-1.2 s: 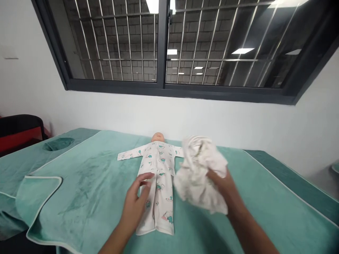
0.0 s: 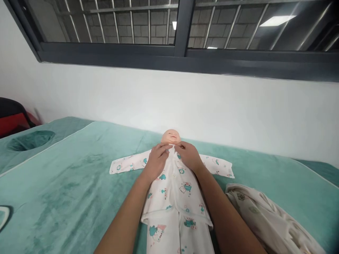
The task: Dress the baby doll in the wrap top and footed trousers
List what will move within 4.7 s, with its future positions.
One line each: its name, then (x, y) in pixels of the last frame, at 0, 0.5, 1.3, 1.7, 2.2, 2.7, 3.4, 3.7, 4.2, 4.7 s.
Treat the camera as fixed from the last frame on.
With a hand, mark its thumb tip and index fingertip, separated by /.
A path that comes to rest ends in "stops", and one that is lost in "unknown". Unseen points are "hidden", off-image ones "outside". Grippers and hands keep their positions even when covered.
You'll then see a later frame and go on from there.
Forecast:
teal-print pajama top: (174, 180) (176, 182) (174, 184) (175, 182) (176, 184) (175, 181) (175, 183) (177, 182) (199, 171) (210, 182)
left hand: (167, 151)/(174, 147) (170, 158)/(176, 154) (172, 160)/(176, 158) (171, 161)/(177, 160) (174, 178)/(178, 174) (175, 177)/(177, 176) (178, 175)/(179, 179) (175, 165)/(172, 158) (156, 156)/(157, 159) (121, 159)/(121, 163)
right hand: (178, 147)/(180, 153) (188, 152)/(188, 159) (180, 166)/(183, 170) (180, 162)/(181, 166) (186, 167)/(192, 177) (182, 182)/(188, 189) (183, 172)/(185, 178) (184, 165)/(189, 172) (215, 164)/(217, 167) (234, 182)/(237, 187)

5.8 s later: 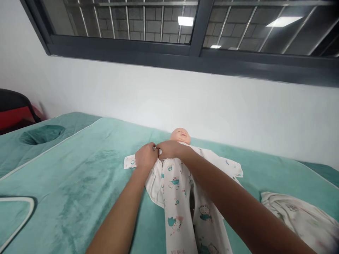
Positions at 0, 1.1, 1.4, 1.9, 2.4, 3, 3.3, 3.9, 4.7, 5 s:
baby doll: (182, 155) (199, 162) (190, 164) (190, 161) (186, 164) (175, 161) (165, 158) (171, 160) (173, 161) (173, 161)
teal-print pajama top: (156, 180) (166, 180) (160, 180) (159, 180) (221, 188) (217, 184) (210, 181) (214, 184) (225, 191) (225, 191)
teal-print pajama trousers: (185, 208) (185, 208) (185, 208) (185, 208) (185, 208) (185, 208) (185, 208) (185, 208) (185, 230) (183, 236)
left hand: (155, 148)/(155, 148) (148, 155)/(152, 149) (151, 158)/(152, 154) (150, 160)/(151, 148) (215, 166)/(210, 163) (205, 164)/(204, 159) (194, 154)/(194, 149) (208, 161)/(204, 156) (172, 179)/(168, 176) (170, 186)/(165, 184)
right hand: (161, 158)/(160, 157) (175, 151)/(175, 146) (169, 151)/(167, 148) (215, 167)/(208, 157) (219, 162)/(213, 152) (222, 160)/(216, 156) (225, 161)/(218, 156) (231, 156)/(232, 154) (196, 171)/(201, 174) (205, 186)/(207, 188)

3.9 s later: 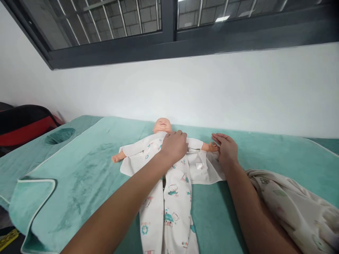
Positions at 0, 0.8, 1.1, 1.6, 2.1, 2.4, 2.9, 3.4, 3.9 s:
teal-print pajama trousers: (168, 203) (160, 211) (161, 226) (160, 239) outside outside outside hidden hidden
left hand: (187, 144)/(186, 140) (151, 162)/(148, 159) (147, 167)/(146, 166) (142, 182)/(137, 183) (140, 235)/(137, 219) (138, 220)/(134, 217) outside/(155, 249) outside unknown
right hand: (215, 138)/(216, 136) (173, 154)/(179, 156) (179, 165)/(184, 168) (179, 182)/(188, 189) (179, 229)/(183, 219) (177, 228)/(174, 219) outside outside unknown

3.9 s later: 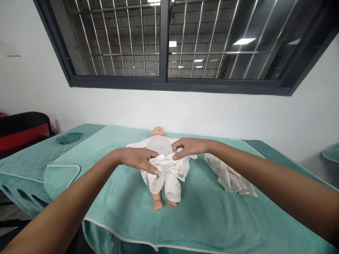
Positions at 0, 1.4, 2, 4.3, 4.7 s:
baby doll: (160, 148) (160, 148) (161, 156) (121, 137) (121, 137)
teal-print pajama top: (138, 145) (138, 145) (138, 145) (168, 152) (177, 150)
teal-print pajama trousers: (166, 173) (160, 149) hidden (147, 175) (145, 181)
left hand: (157, 174)/(163, 168) (157, 128)/(164, 130) unknown
right hand: (174, 161)/(179, 156) (162, 112)/(169, 122) (156, 144)/(158, 139) (155, 139)/(160, 142) (149, 157)/(149, 158)

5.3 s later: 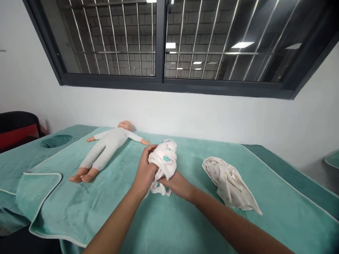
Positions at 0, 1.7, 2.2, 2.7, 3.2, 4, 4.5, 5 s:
teal-print pajama top: (162, 182) hidden hidden outside stops
teal-print pajama trousers: (163, 161) hidden hidden (14, 253) stops
cream wrap top: (231, 185) (231, 185) (231, 185) (231, 185) (236, 178) (156, 169) (160, 168) (166, 173)
cream printed footed trousers: (228, 181) (228, 181) (228, 181) (228, 181) (236, 178) (196, 166) (198, 170) (239, 164)
right hand: (156, 176)/(153, 166) (159, 180)/(157, 182) (162, 179)/(158, 181) (207, 173)/(203, 166) (235, 170)/(236, 170) (169, 169)/(163, 159) (197, 162)/(194, 161) (239, 166)/(244, 165)

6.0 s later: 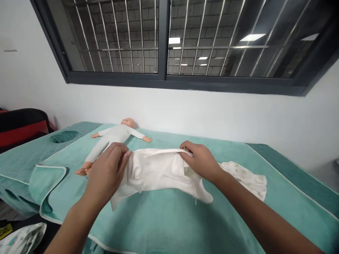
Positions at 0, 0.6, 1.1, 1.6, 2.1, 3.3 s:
cream wrap top: (159, 171) (180, 189) (184, 188) (170, 165) (167, 164) (174, 164)
left hand: (129, 153)/(129, 155) (131, 156)/(130, 164) (126, 156)/(125, 146) (143, 146)/(141, 143) (158, 154)/(156, 147) (163, 167)/(164, 160)
right hand: (183, 151)/(181, 152) (211, 151)/(202, 142) (219, 155)/(212, 153) (196, 151)/(193, 147) (174, 157)/(176, 149) (216, 162)/(215, 162)

